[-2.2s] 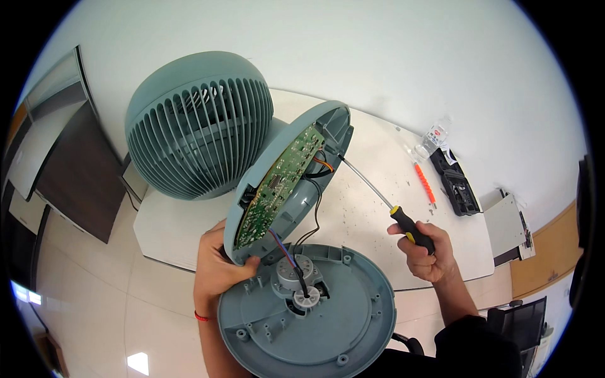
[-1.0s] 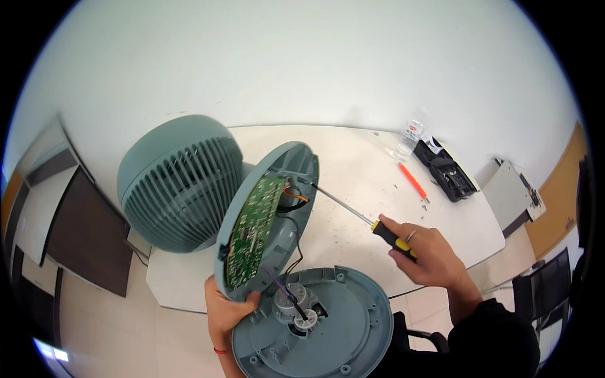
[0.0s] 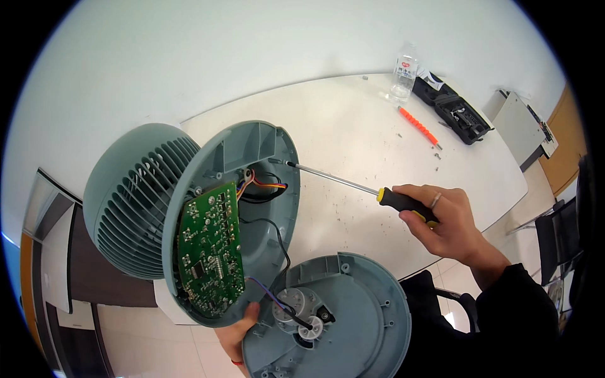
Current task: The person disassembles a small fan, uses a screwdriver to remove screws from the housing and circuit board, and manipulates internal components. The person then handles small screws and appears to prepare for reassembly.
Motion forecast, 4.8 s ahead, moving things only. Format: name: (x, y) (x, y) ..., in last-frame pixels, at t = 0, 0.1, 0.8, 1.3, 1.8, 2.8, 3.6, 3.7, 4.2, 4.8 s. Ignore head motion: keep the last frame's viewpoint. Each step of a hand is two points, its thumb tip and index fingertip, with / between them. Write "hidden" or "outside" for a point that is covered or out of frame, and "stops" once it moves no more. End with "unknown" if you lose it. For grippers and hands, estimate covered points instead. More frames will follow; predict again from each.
gray-green desk fan: (232, 236) (233, 235) (232, 233) (229, 234) (230, 235) (225, 237) (224, 236) (225, 236) (224, 237) (220, 235)
black and yellow screwdriver: (382, 196) (382, 199) (381, 208) (375, 211) (375, 209) (378, 202) (376, 204) (377, 204) (378, 198) (375, 203)
right hand: (403, 213)/(395, 198) (411, 208)/(396, 198) (415, 208)/(386, 227) (407, 212)/(388, 237) (404, 216)/(385, 223) (407, 205)/(391, 215) (414, 198)/(390, 209) (414, 207)/(390, 215) (408, 193)/(389, 200) (413, 202)/(394, 197)

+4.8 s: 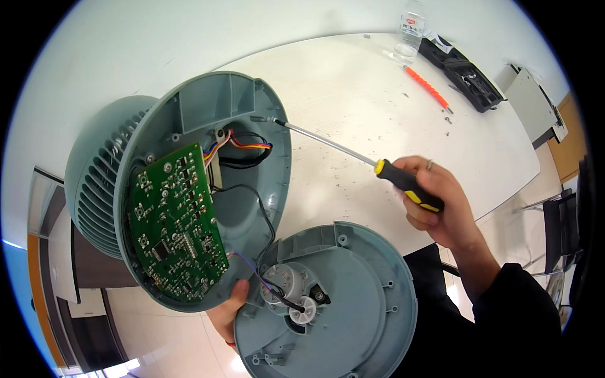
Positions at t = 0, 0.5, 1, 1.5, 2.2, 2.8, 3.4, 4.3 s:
gray-green desk fan: (208, 206) (208, 205) (208, 206) (211, 204) (208, 208) (212, 207) (210, 206) (221, 212)
black and yellow screwdriver: (379, 167) (374, 176) (375, 173) (397, 150) (387, 126) (387, 136) stops
small metal screw: (269, 119) (269, 119) (269, 119) (269, 119) (269, 119) (273, 119) (276, 115) (447, 238)
left hand: (244, 288)/(233, 264) (243, 285)/(230, 257) (243, 285)/(229, 256) (244, 280)/(228, 254) (248, 279)/(225, 245) (247, 280)/(227, 251) (248, 279)/(229, 251) (226, 276)/(205, 245)
right hand: (424, 167)/(402, 161) (409, 188)/(385, 192) (412, 185)/(392, 181) (418, 177)/(399, 166) (402, 141)/(409, 134) (283, 123)/(291, 123) (293, 120)/(290, 115) (424, 238)/(422, 224)

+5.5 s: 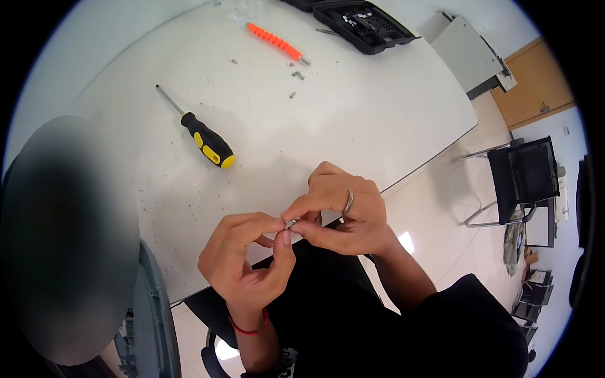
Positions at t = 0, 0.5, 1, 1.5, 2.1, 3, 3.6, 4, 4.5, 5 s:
small metal screw: (289, 224) (278, 227) (274, 225) (273, 218) (273, 216) (276, 211) (283, 210) (279, 210) (285, 210) (285, 214)
left hand: (284, 228)/(276, 221) (274, 227)/(266, 222) (271, 226)/(262, 221) (270, 222)/(261, 217) (272, 216)/(264, 214) (272, 212)/(266, 209) (276, 214)/(272, 209) (274, 212)/(268, 210) (278, 213)/(273, 209) (281, 213)/(277, 210)
right hand: (297, 225)/(290, 218) (292, 224)/(286, 216) (291, 221)/(291, 211) (296, 214)/(295, 205) (292, 215)/(281, 200) (291, 209)/(289, 203) (303, 192)/(303, 186) (298, 208)/(290, 194) (301, 204)/(299, 199) (302, 208)/(298, 204)

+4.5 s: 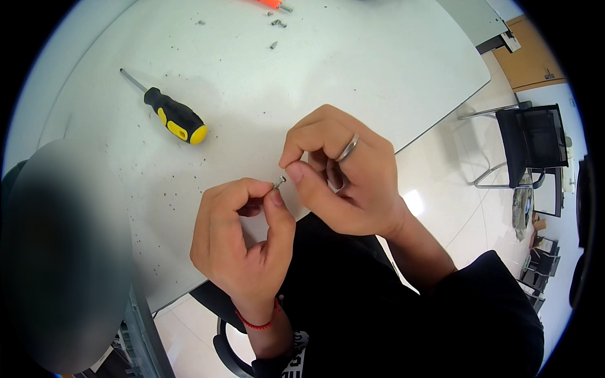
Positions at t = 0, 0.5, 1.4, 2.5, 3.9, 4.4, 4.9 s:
small metal screw: (280, 182) (280, 187) (287, 192) (276, 184) (281, 194) (281, 197) (280, 199)
right hand: (297, 176)/(292, 170) (299, 180)/(292, 177) (302, 184)/(296, 180) (291, 192)/(289, 178) (301, 187)/(298, 185) (299, 196)/(303, 191) (294, 198)/(297, 190)

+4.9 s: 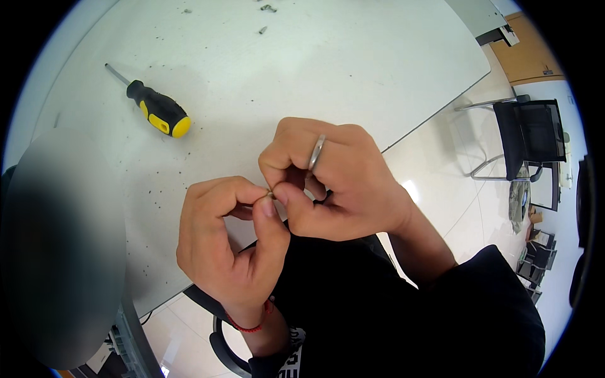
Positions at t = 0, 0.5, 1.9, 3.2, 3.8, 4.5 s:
small metal screw: (270, 194) (272, 197) (288, 194) (262, 187) (261, 193) (261, 194)
left hand: (264, 194)/(254, 188) (266, 194)/(257, 192) (274, 197)/(272, 185) (237, 193)/(232, 179) (241, 197)/(232, 181) (237, 200)/(232, 186)
right hand: (285, 192)/(288, 183) (283, 195)/(291, 185) (298, 181)/(299, 175) (280, 193)/(281, 181) (280, 195)/(279, 182) (277, 197)/(277, 186)

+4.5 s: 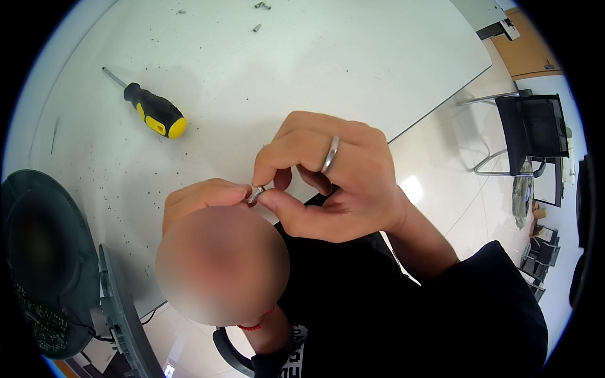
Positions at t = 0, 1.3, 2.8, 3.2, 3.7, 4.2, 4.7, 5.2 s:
black and yellow screwdriver: (137, 95) (137, 95) (114, 100) (178, 38) (364, 82) (374, 69) (368, 73) (369, 71)
small metal screw: (257, 193) (278, 173) hidden (171, 183) (192, 186) (191, 208) (196, 201) (189, 199)
left hand: (233, 199)/(228, 186) (260, 194)/(256, 178) (209, 209)/(205, 224) (171, 195)/(152, 195) (188, 193)/(162, 183) (185, 205)/(154, 196) (190, 200)/(159, 195) (188, 205)/(154, 197)
right hand: (273, 196)/(273, 185) (282, 189)/(339, 174) (172, 125)/(165, 82) (284, 10)/outside (425, 11)/(395, 20) (426, 12)/(398, 21) (423, 11)/(398, 21) (429, 16)/(404, 23)

